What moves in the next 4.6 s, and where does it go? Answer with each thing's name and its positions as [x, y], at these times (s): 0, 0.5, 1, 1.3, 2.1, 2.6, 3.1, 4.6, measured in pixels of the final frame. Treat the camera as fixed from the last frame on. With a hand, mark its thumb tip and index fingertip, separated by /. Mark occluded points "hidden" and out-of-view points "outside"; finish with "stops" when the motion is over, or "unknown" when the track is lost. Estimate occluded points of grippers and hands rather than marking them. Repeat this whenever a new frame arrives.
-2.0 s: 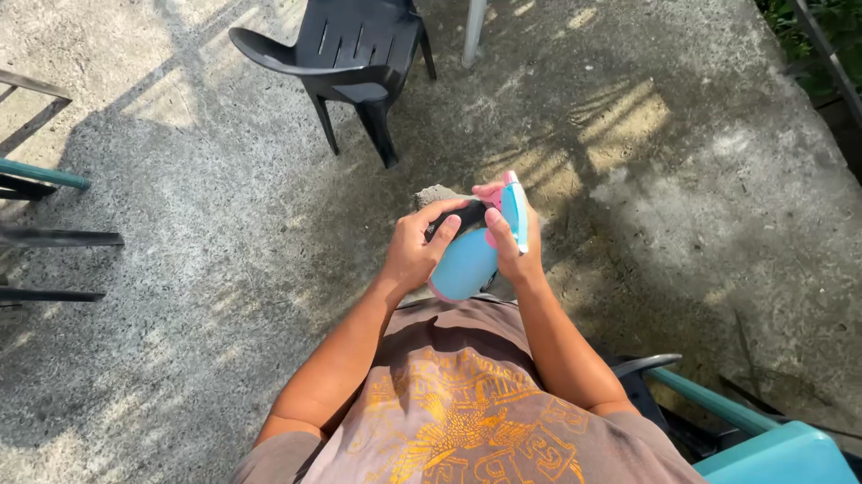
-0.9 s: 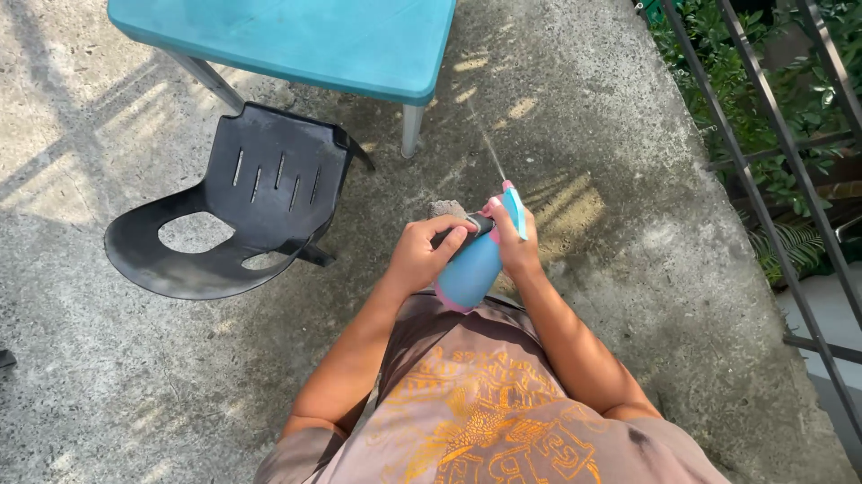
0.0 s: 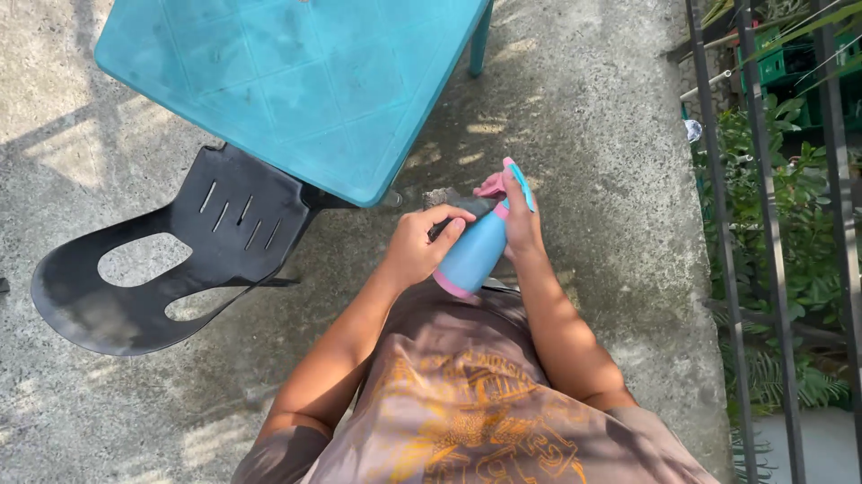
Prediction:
blue and pink spray bottle: [481, 242] [542, 163] [554, 16] outside outside outside outside outside
dark grey scrubbing cloth: [454, 219] [518, 117] outside outside outside outside outside outside
left hand: [463, 223]/[470, 217] [530, 128]/[534, 126] outside outside outside outside outside outside
right hand: [510, 172]/[496, 165] [567, 98]/[555, 102] outside outside outside outside outside outside

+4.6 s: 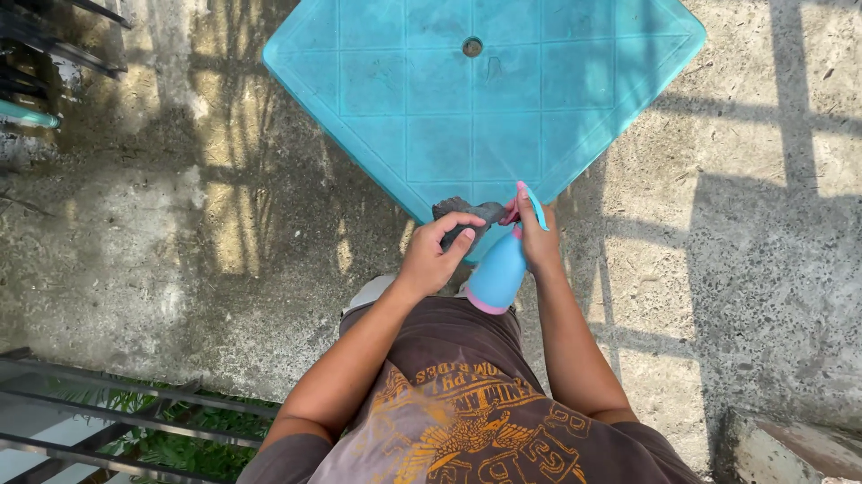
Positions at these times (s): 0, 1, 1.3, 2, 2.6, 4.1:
blue and pink spray bottle: [504, 263] [359, 339] [338, 340] [308, 295] [340, 292] [412, 402]
dark grey scrubbing cloth: [465, 218] [319, 304] [299, 307] [246, 285] [267, 283] [368, 364]
left hand: [473, 231]/[479, 223] [316, 319]/[331, 314] [294, 325]/[309, 319] [240, 302]/[259, 299] [264, 301]/[282, 295] [362, 384]/[378, 378]
right hand: [524, 191]/[508, 209] [406, 312]/[406, 305] [388, 307]/[379, 301] [337, 241]/[332, 238] [376, 252]/[371, 248] [461, 357]/[456, 345]

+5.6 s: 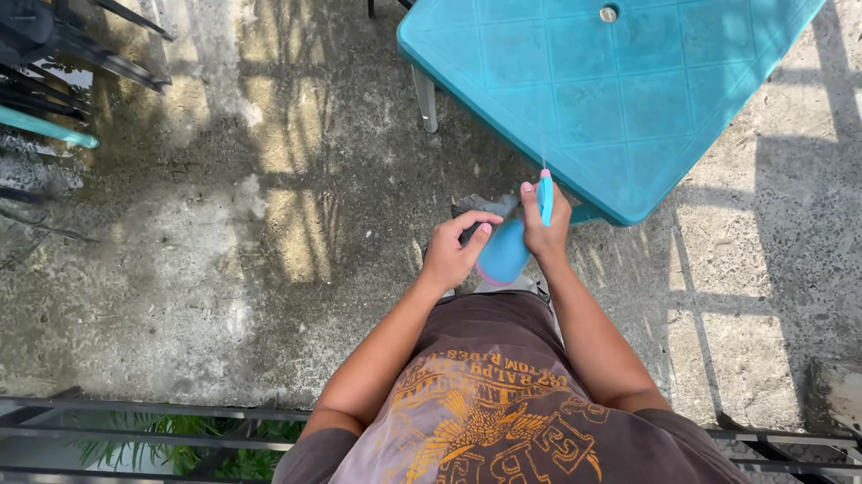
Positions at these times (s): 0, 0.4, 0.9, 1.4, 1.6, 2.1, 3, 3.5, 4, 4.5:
blue and pink spray bottle: [510, 245] [521, 206] [554, 130] [557, 78] [557, 42] outside outside outside outside outside
dark grey scrubbing cloth: [481, 212] [476, 183] [548, 48] outside outside outside outside outside outside outside
left hand: [489, 227]/[497, 222] [486, 196]/[493, 195] [550, 65]/[558, 67] [567, 10]/[573, 18] outside outside outside outside outside outside
right hand: [528, 186]/[529, 194] [556, 157]/[549, 164] [609, 85]/[593, 97] [608, 28]/[590, 43] outside/[588, 11] outside outside outside outside outside

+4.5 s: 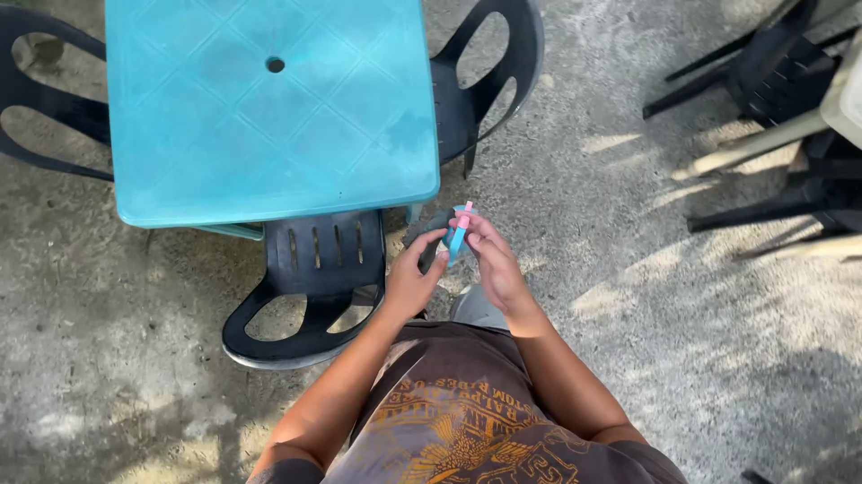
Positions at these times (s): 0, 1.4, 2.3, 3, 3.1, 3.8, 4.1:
blue and pink spray bottle: [458, 235] [370, 139] hidden hidden hidden hidden hidden
dark grey scrubbing cloth: [430, 242] [411, 214] outside outside outside outside outside
left hand: [447, 256]/[443, 232] [431, 204]/[406, 201] outside outside outside outside outside
right hand: [474, 237]/[460, 217] [391, 189]/[364, 180] outside outside outside outside outside

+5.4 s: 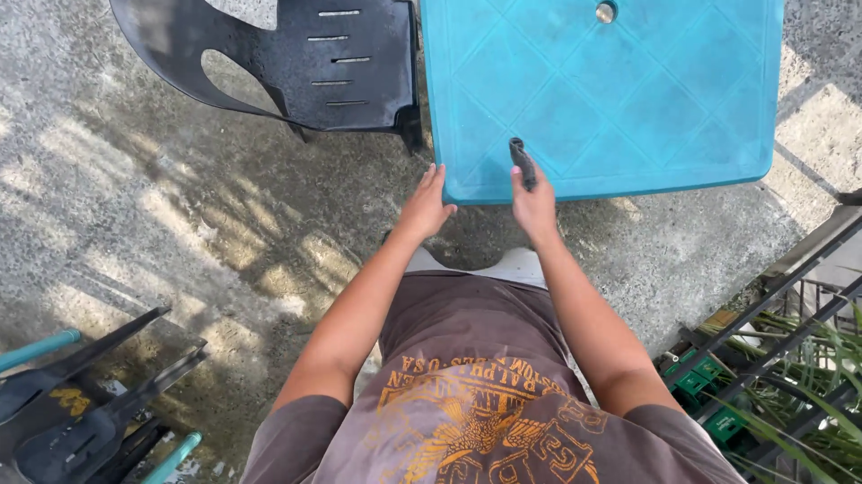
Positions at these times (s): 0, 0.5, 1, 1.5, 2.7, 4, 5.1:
dark grey scrubbing cloth: [523, 163] [504, 163] [513, 164] [495, 174] [483, 122] [476, 174] [504, 136]
left hand: [453, 210]/[438, 165] [454, 206]/[436, 152] [463, 206]/[429, 143] [464, 208]/[431, 144] [455, 197]/[432, 143] [449, 198]/[433, 146] [444, 180]/[430, 148]
right hand: [513, 169]/[520, 158] [503, 194]/[497, 145] [523, 194]/[502, 152] [497, 195]/[484, 164] [467, 141]/[470, 116] [473, 198]/[465, 169] [485, 146]/[490, 123]

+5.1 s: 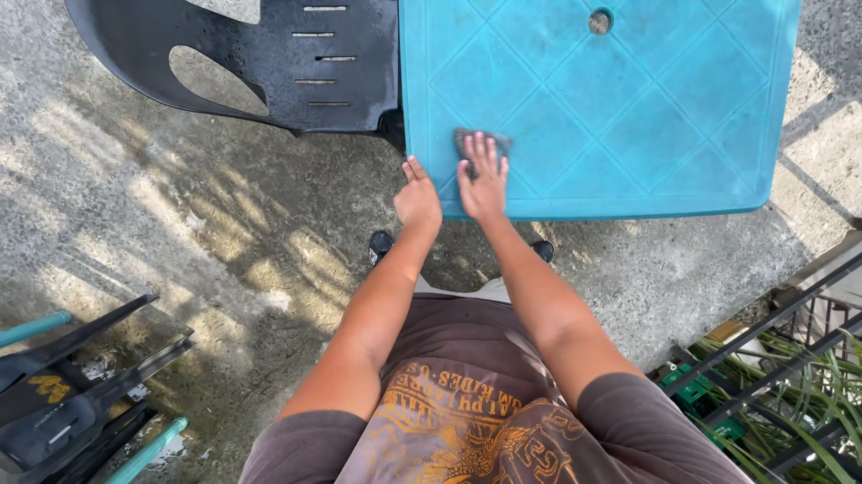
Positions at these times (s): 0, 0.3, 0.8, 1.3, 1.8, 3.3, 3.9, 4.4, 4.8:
dark grey scrubbing cloth: [481, 149] [496, 182] [453, 183] [609, 167] [679, 169] [568, 143] [546, 134] [499, 162] [473, 207]
left hand: [419, 191]/[405, 157] [434, 220]/[407, 157] [429, 220]/[407, 158] [481, 191]/[472, 160] [554, 165]/[534, 134] [539, 168]/[519, 137] [443, 218]/[413, 154] [439, 218]/[414, 155] [403, 201]/[411, 160]
right hand: [460, 160]/[468, 134] [483, 201]/[486, 171] [443, 195]/[448, 165] [578, 168]/[599, 145] [656, 185]/[672, 158] [545, 165]/[550, 128] [514, 153]/[526, 119] [477, 183]/[482, 146] [454, 226]/[455, 188]

